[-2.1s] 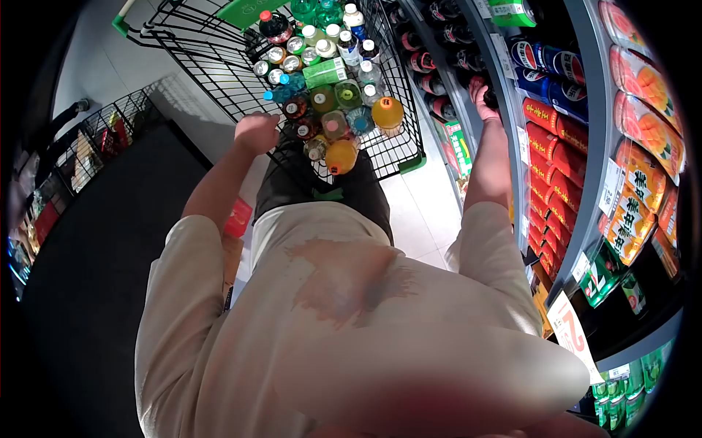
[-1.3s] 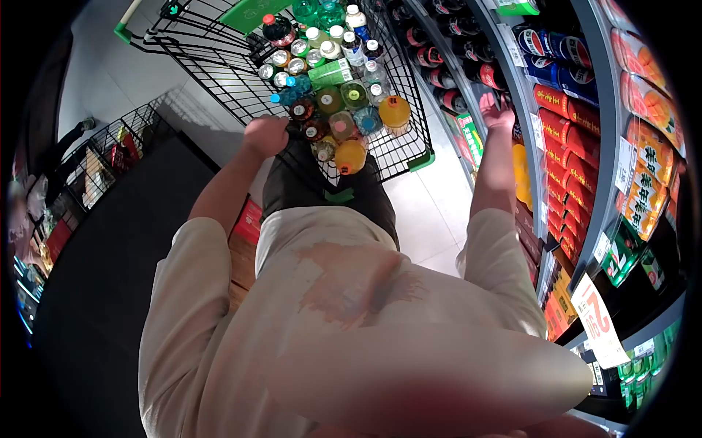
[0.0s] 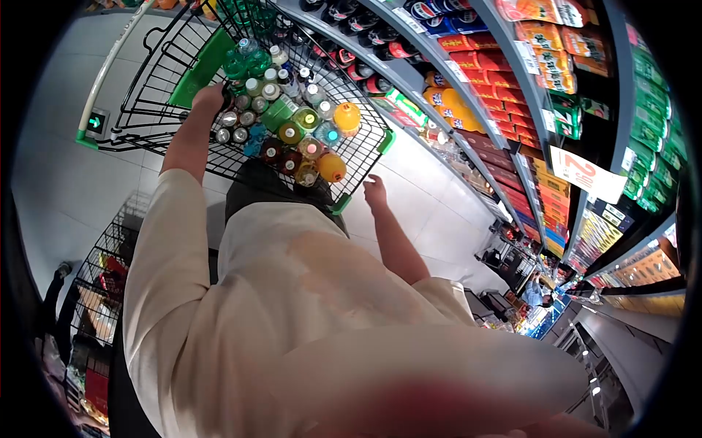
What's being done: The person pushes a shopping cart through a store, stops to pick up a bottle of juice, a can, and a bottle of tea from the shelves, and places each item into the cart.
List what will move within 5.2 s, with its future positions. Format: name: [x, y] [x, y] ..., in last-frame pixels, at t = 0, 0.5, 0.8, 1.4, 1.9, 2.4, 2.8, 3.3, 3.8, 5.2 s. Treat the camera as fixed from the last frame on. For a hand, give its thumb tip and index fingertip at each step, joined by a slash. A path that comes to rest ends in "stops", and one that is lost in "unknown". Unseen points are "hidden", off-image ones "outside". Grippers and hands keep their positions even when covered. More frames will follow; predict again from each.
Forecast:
shopping cart with green trim: [258, 109] [258, 109] [258, 109] [258, 109] [275, 98] [282, 99] [283, 105] [287, 103] [280, 100] [266, 125]
cola bottle with red label: [224, 96] [215, 129] [313, 200] [393, 172] [433, 151] [421, 88] [417, 71] [404, 65] [414, 67] [414, 67]
left hand: [219, 95]/[220, 88] [211, 135]/[205, 133] [302, 213]/[294, 203] [314, 188]/[311, 172] [282, 172]/[274, 170] [288, 167]/[281, 165] [286, 168]/[279, 167] [286, 168]/[278, 167] [288, 168]/[279, 167] [253, 222]/[253, 203]
right hand: [363, 183]/[368, 175] [346, 181]/[341, 175] [317, 167]/[292, 180] [421, 176]/[383, 167] [453, 156]/[428, 143] [442, 94]/[422, 86] [433, 67]/[420, 61] [423, 56]/[413, 54] [403, 113]/[393, 117] [319, 217]/[321, 200]

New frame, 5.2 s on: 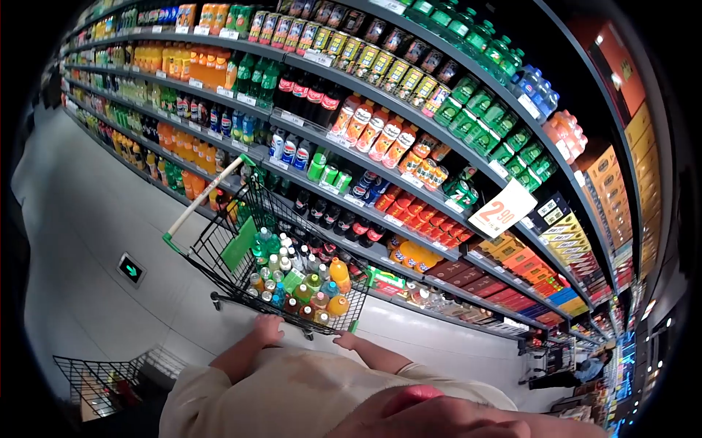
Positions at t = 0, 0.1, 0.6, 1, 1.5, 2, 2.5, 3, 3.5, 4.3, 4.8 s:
shopping cart with green trim: [285, 268] [285, 268] [285, 272] [280, 268] [269, 264] [265, 263] [277, 260] [277, 261] [267, 238] [232, 230] [201, 211]
left hand: [281, 333]/[281, 321] [275, 338]/[273, 329] [241, 367]/[235, 359] [234, 349]/[231, 343] [176, 352]/[176, 355] [172, 297]/[173, 296] [179, 233]/[173, 220] [178, 237]/[173, 222] [176, 241]/[170, 226] [126, 260]/[131, 261] [101, 312]/[102, 317]
right hand: [332, 341]/[332, 333] [331, 345]/[333, 334] [325, 348]/[331, 335] [319, 354]/[326, 336] [288, 333]/[296, 321] [263, 323]/[278, 309] [269, 317]/[274, 319] [254, 280]/[255, 283] [210, 203]/[221, 200] [208, 204]/[209, 208] [212, 201]/[210, 204]

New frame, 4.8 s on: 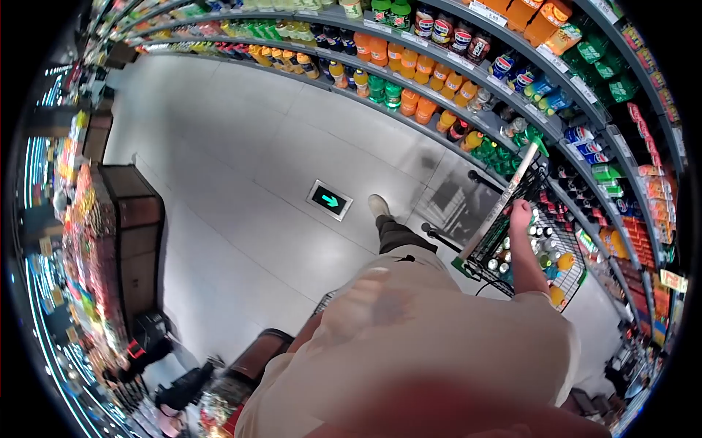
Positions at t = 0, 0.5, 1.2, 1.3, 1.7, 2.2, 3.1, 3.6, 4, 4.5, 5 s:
shopping cart with green trim: [529, 241] [514, 225] [450, 204] [441, 205] [404, 194] [373, 166] [257, 112] [206, 122] [186, 117] [178, 99] [163, 98]
left hand: [336, 303]/[335, 305] [297, 219]/[300, 218] [244, 249]/[248, 250] [241, 246]/[245, 247] [240, 215]/[242, 215] [205, 145]/[208, 147] [199, 90]/[200, 91] [194, 78]/[198, 77] [195, 67]/[198, 67] [190, 67]/[192, 67] [174, 65]/[179, 61]
right hand: [517, 198]/[514, 201] [500, 188]/[499, 190] [444, 176]/[453, 190] [435, 172]/[448, 187] [387, 160]/[410, 165] [357, 146]/[377, 145] [252, 109]/[259, 107] [206, 100]/[208, 99] [186, 101]/[190, 99] [173, 93]/[176, 91] [158, 85]/[160, 83]

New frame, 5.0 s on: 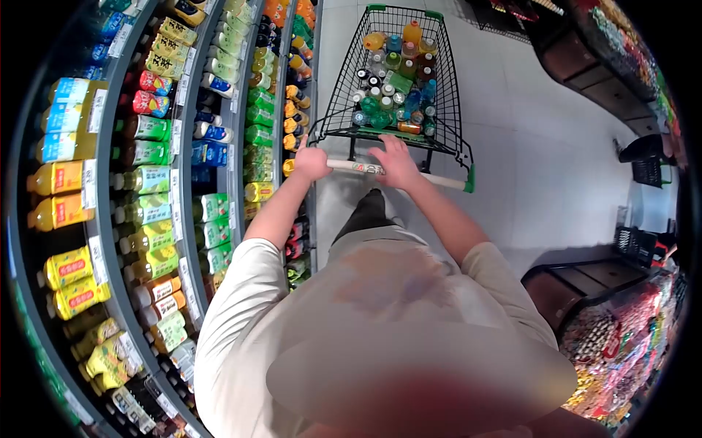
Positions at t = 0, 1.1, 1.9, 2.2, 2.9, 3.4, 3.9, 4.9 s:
shopping cart with green trim: [395, 90] [349, 242] [358, 319] [362, 338] [332, 377] [321, 396] [338, 409] [341, 432]
left hand: [329, 169]/[320, 167] [311, 305]/[309, 299] [313, 350]/[310, 344] [318, 368]/[316, 362] [314, 392]/[315, 389] [311, 405]/[311, 402] [326, 420]/[323, 416] [338, 435]/[336, 432]
right hand: [379, 175]/[372, 152] [398, 319]/[402, 313] [388, 364]/[388, 356] [389, 379]/[388, 371] [375, 399]/[376, 393] [368, 410]/[369, 405] [375, 415]/[378, 412] [377, 432]/[380, 430]

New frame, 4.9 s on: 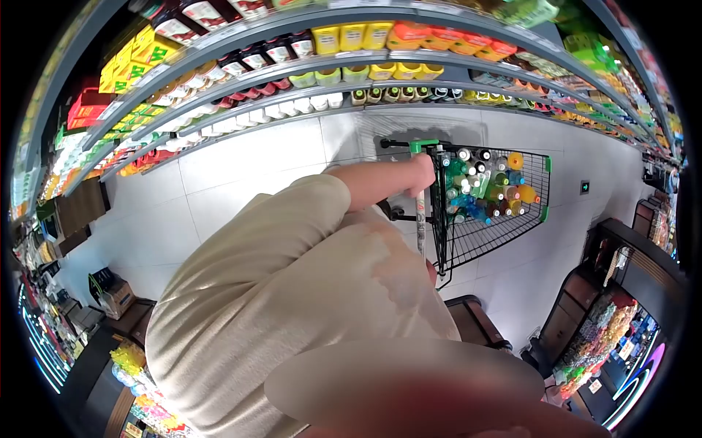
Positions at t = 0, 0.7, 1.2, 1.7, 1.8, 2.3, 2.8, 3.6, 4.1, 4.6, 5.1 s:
shopping cart with green trim: [483, 197] [419, 210] [375, 238] [333, 242] [313, 233] [272, 219] [233, 239] [190, 267] [161, 247] [144, 243] [130, 253]
left hand: [406, 191]/[411, 184] [326, 193]/[328, 187] [279, 211]/[282, 199] [241, 211]/[249, 197] [235, 209]/[242, 198] [207, 206]/[211, 199] [184, 218]/[188, 209] [153, 237]/[155, 228] [135, 232]/[136, 227] [121, 228]/[123, 225] [113, 232]/[114, 228]
right hand: [414, 263]/[416, 264] [339, 271]/[345, 269] [304, 284]/[310, 278] [268, 287]/[277, 280] [258, 283]/[267, 276] [241, 277]/[246, 274] [213, 283]/[219, 281] [180, 294]/[185, 289] [161, 283]/[166, 280] [148, 275]/[152, 272] [135, 274]/[139, 271]

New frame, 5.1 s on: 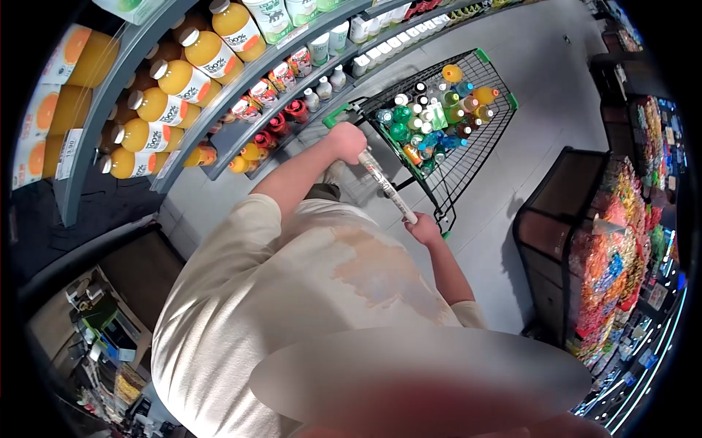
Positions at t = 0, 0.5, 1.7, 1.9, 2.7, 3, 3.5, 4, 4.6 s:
shopping cart with green trim: [439, 129] [434, 154] [415, 166] [410, 167] [411, 163] [405, 167] [408, 174] stops
orange juice bottle with white label: [136, 164] [136, 164] [136, 164] [136, 164] [128, 189] [164, 226] [302, 223] [330, 232] [330, 246]
left hand: [352, 158]/[350, 152] [329, 190]/[328, 179] [300, 213]/[302, 199] [178, 182]/[161, 183] [122, 186]/[119, 189] [143, 230]/[151, 207] [284, 204]/[298, 183] [320, 223]/[341, 212] [320, 263]/[335, 221]
right hand: [407, 224]/[406, 221] [391, 249]/[392, 241] [367, 260]/[374, 251] [369, 260]/[374, 249] [374, 259]/[380, 246] [369, 246]/[378, 231] [313, 249]/[296, 227] [326, 263]/[335, 229] [361, 256]/[367, 233]

